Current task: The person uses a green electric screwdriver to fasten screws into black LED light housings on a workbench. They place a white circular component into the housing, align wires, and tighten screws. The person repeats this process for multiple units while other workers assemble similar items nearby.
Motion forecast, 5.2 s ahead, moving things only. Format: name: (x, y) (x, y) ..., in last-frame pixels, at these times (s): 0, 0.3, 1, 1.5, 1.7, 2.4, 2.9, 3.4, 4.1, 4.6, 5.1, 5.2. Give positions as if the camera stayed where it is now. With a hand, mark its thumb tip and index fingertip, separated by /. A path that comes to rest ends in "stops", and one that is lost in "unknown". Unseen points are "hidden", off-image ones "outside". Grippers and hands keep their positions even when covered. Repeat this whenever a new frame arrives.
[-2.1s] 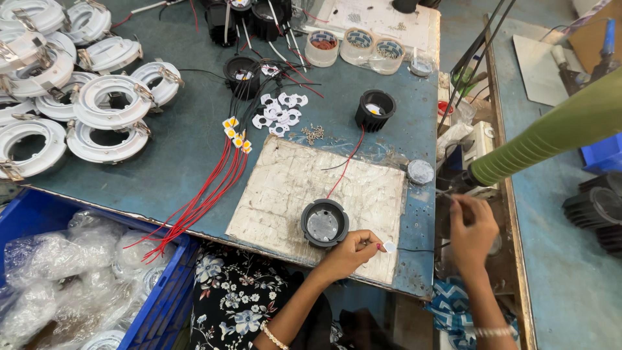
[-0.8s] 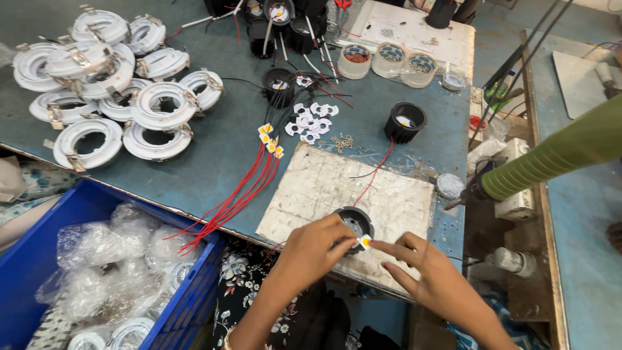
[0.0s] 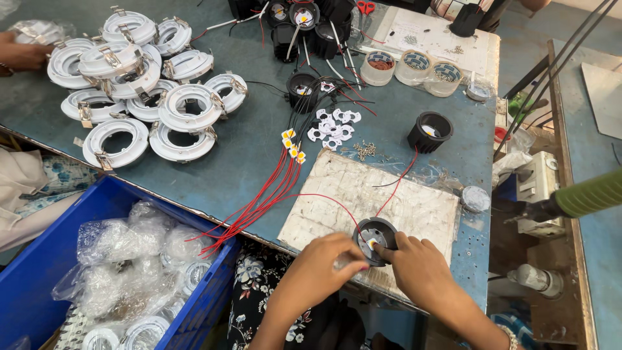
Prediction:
black round LED housing: (375, 240) (369, 238) (370, 241) (378, 250) (377, 252) (384, 252) (385, 254) stops
yellow LED chip with red and black wires: (373, 244) (368, 240) (366, 244) (373, 251) (375, 253) (377, 255) hidden hidden (376, 256) stops
white circular chip holder: hidden hidden hidden (380, 239) (376, 252) (382, 257) stops
small metal screw: hidden hidden hidden hidden hidden hidden hidden hidden hidden (489, 235) (474, 222) (477, 220)
left hand: (361, 269)/(355, 255) (371, 271)/(361, 214) (369, 270)/(358, 223) (379, 278)/(365, 228) (385, 280)/(364, 229) (373, 261)/(378, 243) (370, 251)/(375, 247) (369, 261)/(373, 246) (368, 261)/(373, 247) (370, 262)/(374, 252) stops
right hand: (400, 260)/(373, 242) (395, 262)/(377, 253) (343, 130)/(342, 128) (388, 228)/(384, 225) (381, 243)/(375, 239) (404, 235)/(397, 230) (385, 164)/(382, 158) (360, 158)/(357, 153) (412, 209)/(406, 204) (494, 239)/(490, 233) (480, 227)/(478, 222) (482, 226)/(481, 221)

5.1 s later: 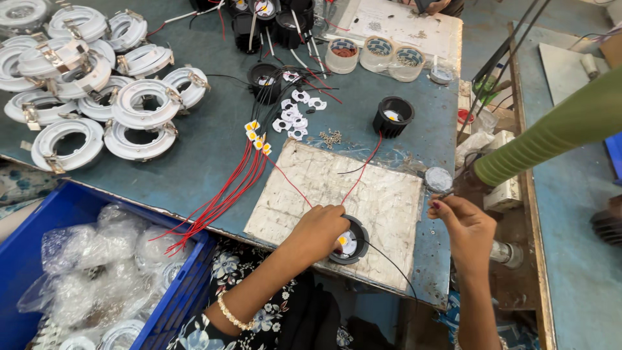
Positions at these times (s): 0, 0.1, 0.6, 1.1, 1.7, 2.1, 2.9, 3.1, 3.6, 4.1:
green electric screwdriver: (552, 131) (552, 131) (540, 161) (536, 162) (533, 162) (544, 154) (530, 160) (523, 168) (486, 158) (478, 164)
small metal screw: (432, 199) (435, 198) (442, 204) (440, 207) (442, 201) (445, 205) (424, 225) (411, 235) (360, 240) (359, 238)
left hand: (339, 250)/(338, 236) (340, 250)/(339, 235) (336, 245)/(343, 233) (336, 240)/(344, 232) (340, 237)/(348, 233) (338, 234)/(347, 232) (334, 240)/(341, 230) (335, 243)/(340, 232) (338, 246)/(335, 229) (333, 249)/(330, 228)
right hand: (438, 204)/(437, 199) (439, 202)/(439, 198) (447, 208)/(452, 205) (446, 212)/(451, 209) (447, 206)/(452, 201) (469, 214)/(479, 197) (583, 143)/(545, 136) (601, 173)/(511, 167) (544, 189)/(437, 177) (526, 197)/(427, 182)

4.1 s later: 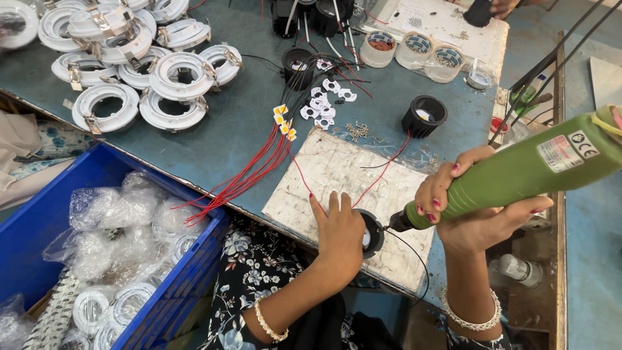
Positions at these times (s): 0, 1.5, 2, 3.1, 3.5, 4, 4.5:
green electric screwdriver: (515, 170) (516, 179) (520, 177) (478, 194) (479, 199) (490, 194) (516, 153)
small metal screw: (382, 229) (388, 228) (390, 230) hidden hidden hidden (414, 202)
left hand: (349, 239)/(348, 218) (348, 243)/(348, 225) (345, 245)/(348, 236) (356, 243)/(355, 236) (353, 243)/(357, 238) (358, 245)/(355, 233) (360, 244)/(354, 228)
right hand: (569, 208)/(460, 182) (572, 214)/(465, 186) (567, 217)/(468, 188) (500, 219)/(437, 193) (497, 226)/(436, 198) (519, 221)/(446, 192) (531, 185)/(513, 149)

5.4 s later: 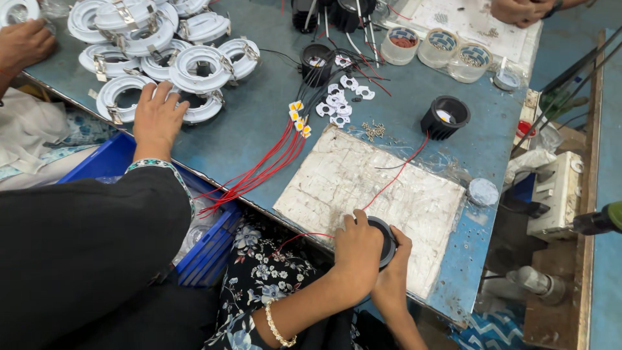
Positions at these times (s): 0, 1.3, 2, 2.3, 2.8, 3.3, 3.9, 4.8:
black round LED housing: (383, 242) (385, 241) (383, 240) (384, 240) (384, 240) (370, 236) stops
green electric screwdriver: (605, 220) (533, 200) (486, 212) (477, 210) (477, 201) (565, 234) (558, 242) (544, 229)
left hand: (365, 248)/(363, 236) (365, 250)/(364, 241) (365, 248)/(364, 241) (366, 248)/(366, 241) (366, 245)/(366, 239) (375, 148)/(375, 148) (378, 137)/(375, 135) (385, 274)/(376, 269)
right hand: (355, 257)/(392, 227) (483, 193)/(494, 191) (428, 211)/(444, 200) (421, 212)/(435, 198) (423, 209)/(437, 194) (533, 229)/(541, 223) (508, 239)/(518, 235) outside/(524, 221)

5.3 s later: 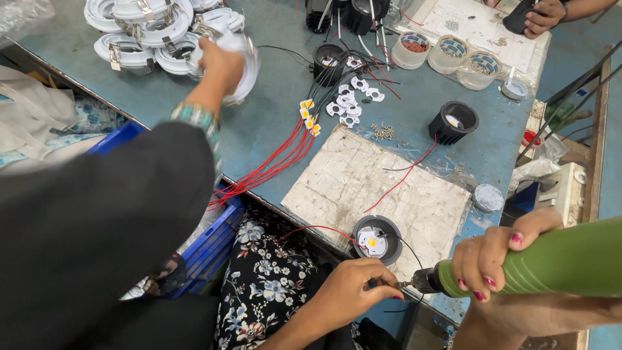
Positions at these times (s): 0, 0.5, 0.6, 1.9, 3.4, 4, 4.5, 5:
black round LED housing: (376, 240) (376, 240) (376, 240) (370, 238) (369, 239) (368, 237) (364, 236) (370, 236)
white circular chip holder: (372, 242) (372, 242) (372, 242) (366, 240) (367, 239) (369, 234) (365, 230) (366, 236)
green electric screwdriver: (549, 262) (543, 263) (544, 263) (554, 259) (496, 230) (465, 222) (438, 223) (486, 209)
small metal screw: (398, 285) (398, 290) (398, 290) (411, 282) hidden hidden hidden hidden
left hand: (398, 297)/(391, 287) (395, 300)/(388, 290) (395, 300)/(389, 290) (366, 272)/(365, 209) (349, 264)/(364, 243) (351, 262)/(363, 242) (355, 261)/(360, 240) (357, 265)/(369, 227)
right hand: outside/(519, 258) outside/(509, 259) outside/(508, 260) outside/(538, 251) (525, 274)/(448, 221) (483, 259)/(415, 217) (453, 254)/(396, 216) (519, 254)/(435, 209)

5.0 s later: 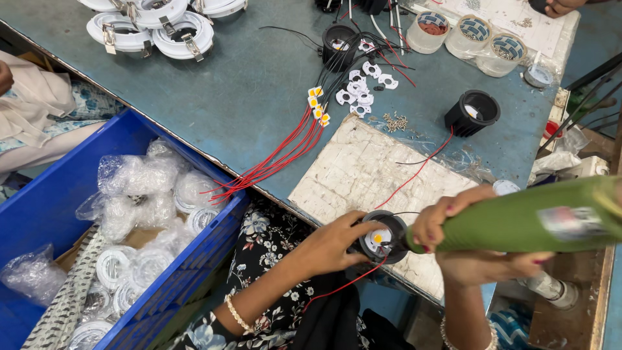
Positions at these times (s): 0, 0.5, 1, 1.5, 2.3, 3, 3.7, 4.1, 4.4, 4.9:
green electric screwdriver: (515, 220) (502, 226) (491, 225) (469, 247) (468, 198) (493, 192) (525, 184) (497, 184) (498, 183) (485, 189)
left hand: (368, 266)/(380, 228) (378, 267)/(377, 210) (379, 266)/(377, 211) (379, 269)/(383, 216) (375, 243)/(377, 215) (376, 249)/(378, 216) (382, 260)/(378, 206) stops
right hand: (552, 272)/(456, 215) (433, 225)/(444, 212) (420, 239)/(427, 223) (405, 250)/(412, 239) (407, 186)/(416, 177) (416, 171)/(425, 165) (466, 179)/(481, 173) (442, 187)/(457, 178) (438, 187)/(452, 179) (424, 188)/(444, 180)

